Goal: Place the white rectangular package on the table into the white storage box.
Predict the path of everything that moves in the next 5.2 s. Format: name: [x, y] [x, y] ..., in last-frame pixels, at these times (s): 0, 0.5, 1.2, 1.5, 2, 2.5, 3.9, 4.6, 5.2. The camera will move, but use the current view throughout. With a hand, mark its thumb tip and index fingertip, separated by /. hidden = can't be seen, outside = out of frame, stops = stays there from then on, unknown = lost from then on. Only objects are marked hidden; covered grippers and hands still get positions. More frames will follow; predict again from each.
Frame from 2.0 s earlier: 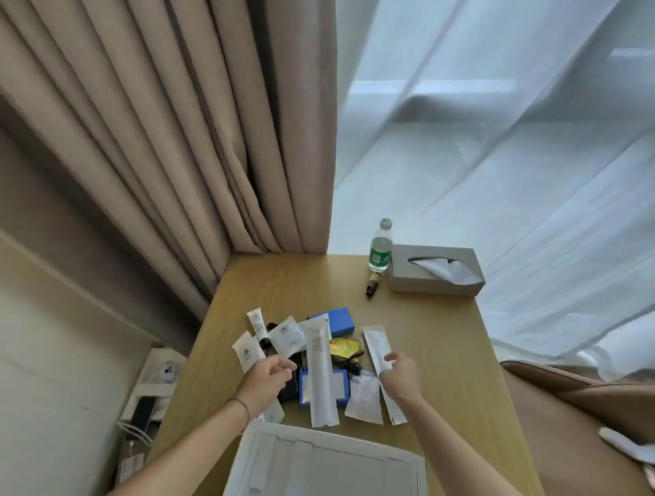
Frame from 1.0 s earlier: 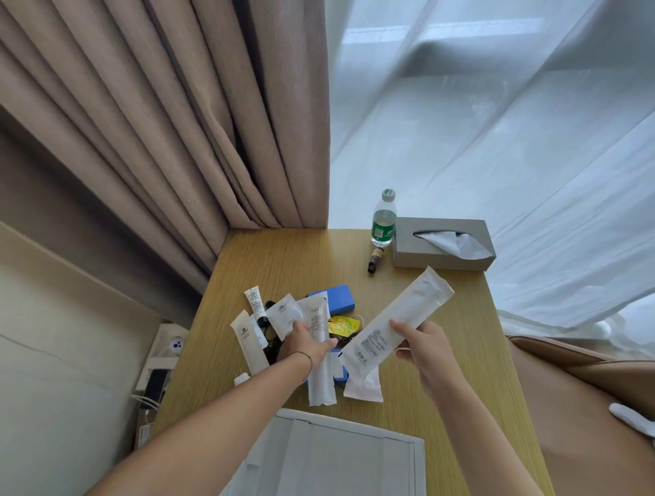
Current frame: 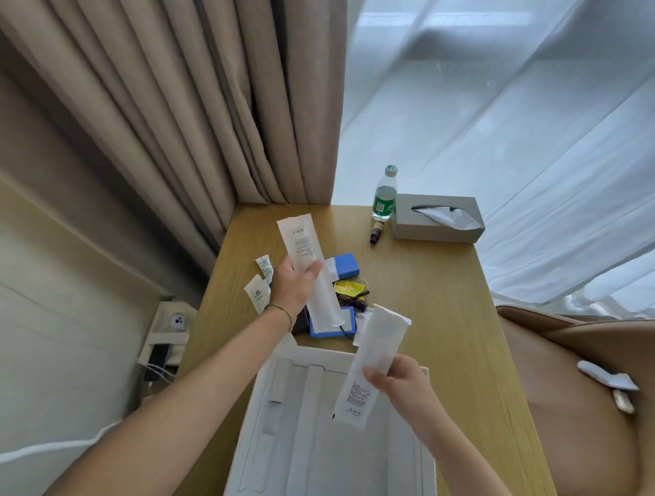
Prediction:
long white package: [372, 366] [338, 431] [332, 433] stops
long white package: [311, 272] [274, 323] [295, 404] [334, 441] [356, 434] [355, 437] [351, 452] stops
long white package with logo: [260, 297] [260, 297] [260, 297] [260, 297] [260, 297] [260, 297] [260, 297] [341, 292] [361, 321]
small white sachet: [296, 279] [296, 279] [296, 279] [296, 279] [296, 279] [296, 279] [296, 279] [304, 278] [297, 263]
left hand: [318, 260]/[308, 254] [272, 309]/[273, 306] [290, 391]/[296, 382] [336, 422]/[335, 420] [356, 425]/[352, 428] [356, 420]/[343, 421] [234, 322]/[243, 324] [295, 290]/[301, 268] [284, 268]/[300, 261]
right hand: [364, 370]/[361, 367] [335, 425]/[336, 419] [322, 420]/[342, 426] [364, 390]/[360, 402] [378, 408]/[368, 409] [381, 396]/[368, 398] [269, 311]/[273, 308] [330, 289]/[339, 269] [355, 309]/[352, 302]

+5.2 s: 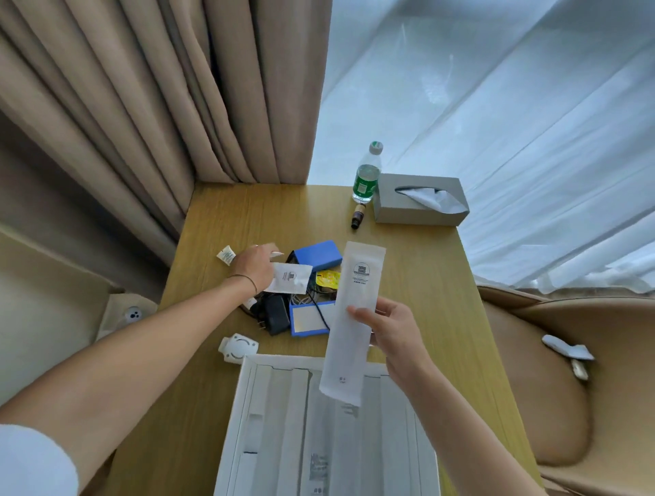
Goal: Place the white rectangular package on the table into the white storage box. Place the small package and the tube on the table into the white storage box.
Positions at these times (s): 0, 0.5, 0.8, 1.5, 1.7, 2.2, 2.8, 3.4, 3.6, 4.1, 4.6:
long white package with logo: [353, 322] [369, 375] [364, 427] [368, 443] [366, 441] stops
small white sachet: [274, 254] [284, 290] [276, 368] [320, 439] [332, 455] [326, 471] stops
white pouch with striped edge: [356, 331] [356, 331] [356, 331] [356, 331] [356, 331] [356, 331] [356, 331] [353, 331] [363, 319] [352, 317] [347, 335]
left hand: [260, 261]/[277, 251] [272, 298]/[290, 287] [278, 381]/[296, 372] [299, 458]/[322, 449] [309, 467]/[334, 459] outside/[336, 483] [332, 443]/[347, 433] [314, 371]/[334, 369] [302, 335]/[319, 332] [275, 287]/[287, 268] [284, 294]/[294, 257]
right hand: [349, 312]/[345, 304] [369, 370]/[366, 373] [372, 416]/[380, 444] [364, 431]/[360, 428] [358, 420]/[363, 431] [361, 410]/[361, 420] [378, 329]/[376, 333] [347, 318]/[365, 301] [353, 316]/[370, 294] [349, 294]/[347, 286] [343, 316]/[355, 293]

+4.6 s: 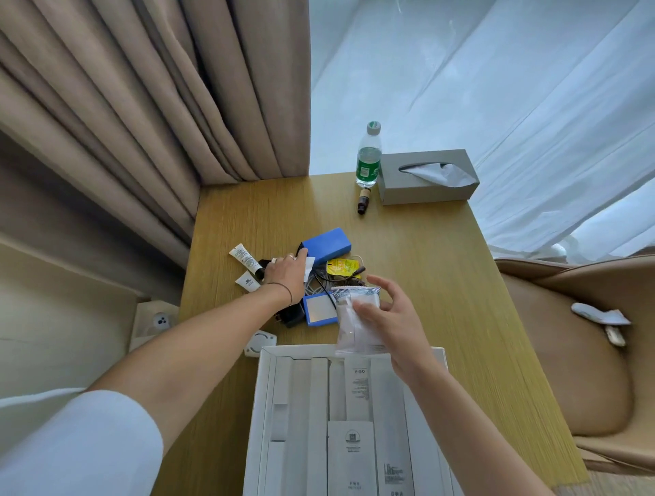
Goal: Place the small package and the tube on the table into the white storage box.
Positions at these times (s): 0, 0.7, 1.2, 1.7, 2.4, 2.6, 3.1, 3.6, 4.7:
small white sachet: [305, 268] [315, 272] [360, 393] [354, 388] [351, 396] [349, 399] [348, 387] stops
white pouch with striped edge: [359, 320] [390, 359] [410, 402] [404, 430] [388, 460] stops
left hand: [296, 286]/[303, 249] [317, 272]/[323, 265] [350, 407]/[347, 409] [336, 414]/[356, 403] [339, 416]/[346, 404] [335, 415]/[342, 407] [325, 401]/[334, 396] [258, 331]/[268, 318] [232, 315]/[238, 308]
right hand: [353, 301]/[363, 277] [386, 348]/[382, 333] [408, 397]/[401, 384] [406, 424]/[412, 419] [391, 437]/[377, 423] [385, 436]/[385, 427] [381, 418]/[374, 405] [319, 314]/[304, 315] [250, 263]/[261, 270]

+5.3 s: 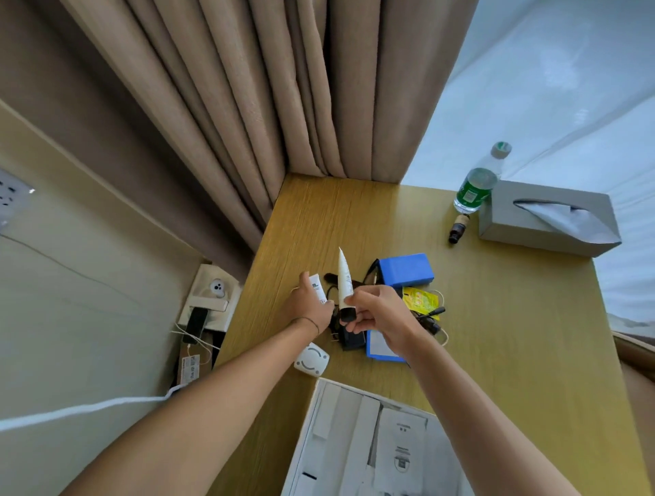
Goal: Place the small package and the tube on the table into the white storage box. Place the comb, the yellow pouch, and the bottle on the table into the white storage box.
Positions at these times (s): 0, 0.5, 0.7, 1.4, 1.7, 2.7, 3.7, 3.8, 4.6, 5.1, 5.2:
white tube with black cap: [346, 285] [362, 328] [370, 339] [357, 453] [345, 444] [331, 463] stops
white tube with black cap: [318, 289] [327, 284] [328, 281] [296, 350] [282, 385] [335, 480] [345, 426] [344, 427] [343, 447] stops
left hand: [328, 300]/[307, 272] [325, 299]/[309, 265] [331, 301]/[316, 271] [301, 355]/[303, 349] [289, 394]/[290, 381] [333, 480]/[330, 472] [304, 435]/[308, 410] [303, 435]/[309, 409] [293, 371]/[311, 358] [310, 368]/[328, 343] [309, 366]/[328, 346]
right hand: [344, 301]/[340, 306] [360, 358]/[357, 341] [362, 366]/[362, 351] [368, 473]/[360, 468] [347, 451]/[353, 442] [337, 467]/outside [335, 433]/[349, 439] [333, 433]/[350, 439] [346, 403]/[353, 425] [390, 367]/[383, 370] [392, 363]/[386, 366]

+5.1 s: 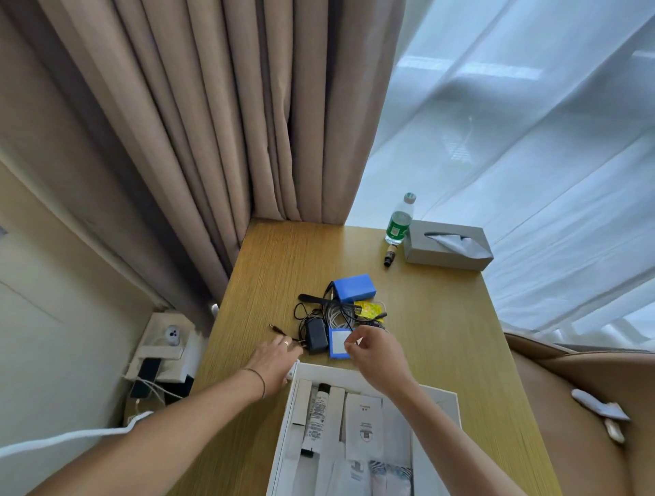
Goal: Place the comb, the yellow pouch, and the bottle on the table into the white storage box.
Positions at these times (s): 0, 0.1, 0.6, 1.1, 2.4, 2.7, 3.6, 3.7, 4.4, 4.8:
white plug-in device: [291, 372] [290, 367] [287, 341] [278, 332] [310, 375] [324, 392] [361, 425] [367, 423] [402, 426] [397, 418]
black comb: [319, 300] [319, 300] [319, 300] [328, 302] [394, 392] [406, 444] outside outside [427, 484] [427, 484]
left hand: [284, 370]/[298, 348] [282, 371]/[298, 352] [298, 351]/[290, 336] [280, 316]/[279, 321] [300, 350]/[314, 357] [323, 372]/[327, 374] [371, 435]/[362, 410] [378, 433]/[368, 411] [415, 426]/[399, 422] [397, 411]/[393, 405]
right hand: [350, 342]/[346, 346] [352, 340]/[347, 344] [354, 318]/[348, 324] [359, 310]/[354, 300] [409, 345]/[410, 359] [403, 389]/[402, 392] [428, 434]/[417, 416] [427, 437]/[416, 413] [445, 397]/[443, 396] [426, 358]/[419, 356]

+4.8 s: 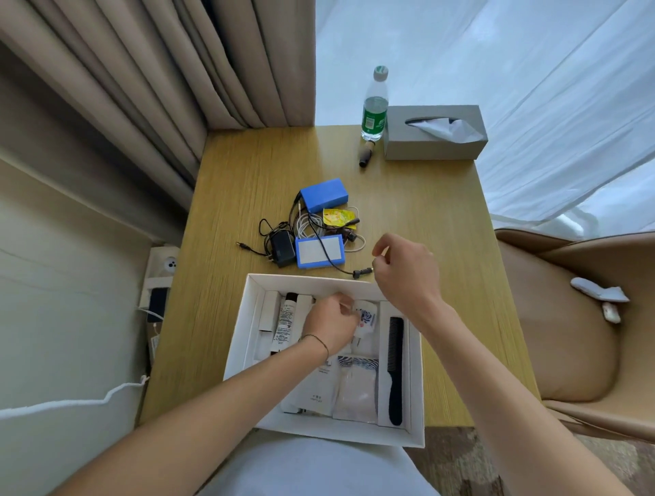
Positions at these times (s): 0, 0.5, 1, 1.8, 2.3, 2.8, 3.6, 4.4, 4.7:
yellow tea pouch: [339, 218] [333, 218] [331, 213] [376, 213] [385, 230] [385, 255] [331, 325] [325, 330] [325, 330]
small brown bottle with black cap: [346, 233] [346, 233] [346, 233] [346, 233] hidden hidden [314, 255] [274, 386] [270, 396]
left hand: [359, 310]/[356, 306] [301, 243]/[311, 241] [294, 233]/[303, 232] [329, 247]/[342, 235] [352, 226]/[351, 218] [345, 224]/[351, 216] [316, 252]/[313, 237] [286, 378]/[274, 366] [273, 360]/[268, 368]
right hand: [383, 256]/[376, 254] [348, 216]/[341, 209] [342, 214]/[340, 216] [374, 203]/[373, 203] [383, 220]/[382, 219] [390, 236]/[384, 242] [348, 307]/[347, 313] [344, 325]/[342, 310] [343, 331]/[342, 308]

